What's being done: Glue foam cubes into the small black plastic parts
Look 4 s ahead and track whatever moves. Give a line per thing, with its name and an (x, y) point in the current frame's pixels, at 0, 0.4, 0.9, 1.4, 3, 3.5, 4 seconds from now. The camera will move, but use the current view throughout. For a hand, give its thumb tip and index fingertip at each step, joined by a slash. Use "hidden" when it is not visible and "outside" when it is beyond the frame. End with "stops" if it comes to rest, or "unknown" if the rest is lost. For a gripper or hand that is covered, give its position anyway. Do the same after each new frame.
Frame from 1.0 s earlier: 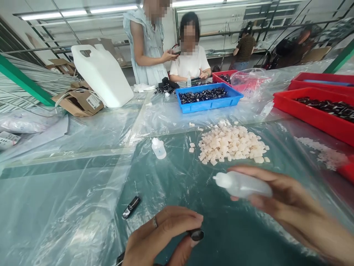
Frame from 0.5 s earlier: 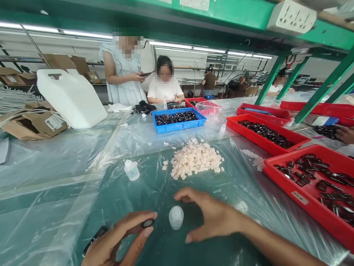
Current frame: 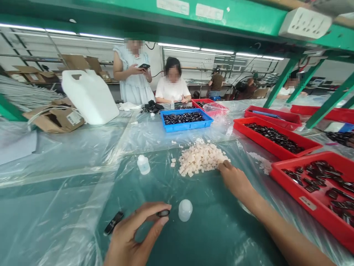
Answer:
small black plastic part: (163, 214) (160, 217) (158, 245) (163, 254) hidden hidden hidden
left hand: (165, 216)/(170, 209) (164, 218)/(171, 213) (161, 246)/(170, 253) (163, 263)/(172, 265) unknown
right hand: (217, 177)/(219, 172) (215, 175)/(220, 178) (164, 255)/(170, 247) (163, 254)/(166, 250) (246, 159)/(247, 153) unknown

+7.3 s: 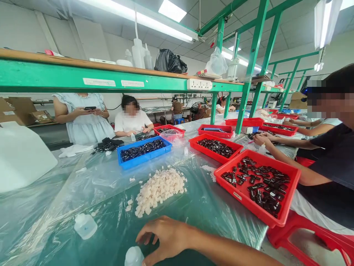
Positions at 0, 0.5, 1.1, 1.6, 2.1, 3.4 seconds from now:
translucent glue squeeze bottle: (134, 259) (127, 263) (134, 248) (135, 237) (136, 242) hidden
small black plastic part: hidden outside (97, 260) (105, 261) outside outside
right hand: outside/(133, 248) outside/(123, 257) (128, 253)/(126, 244) (130, 240)/(129, 236) (135, 248)/(130, 234) unknown

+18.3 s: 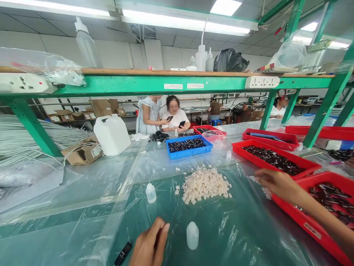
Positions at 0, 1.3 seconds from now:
translucent glue squeeze bottle: (192, 236) (190, 224)
left hand: (167, 224)/(164, 243) (175, 235)/(179, 226)
right hand: (254, 176)/(254, 178) (192, 235)/(185, 218)

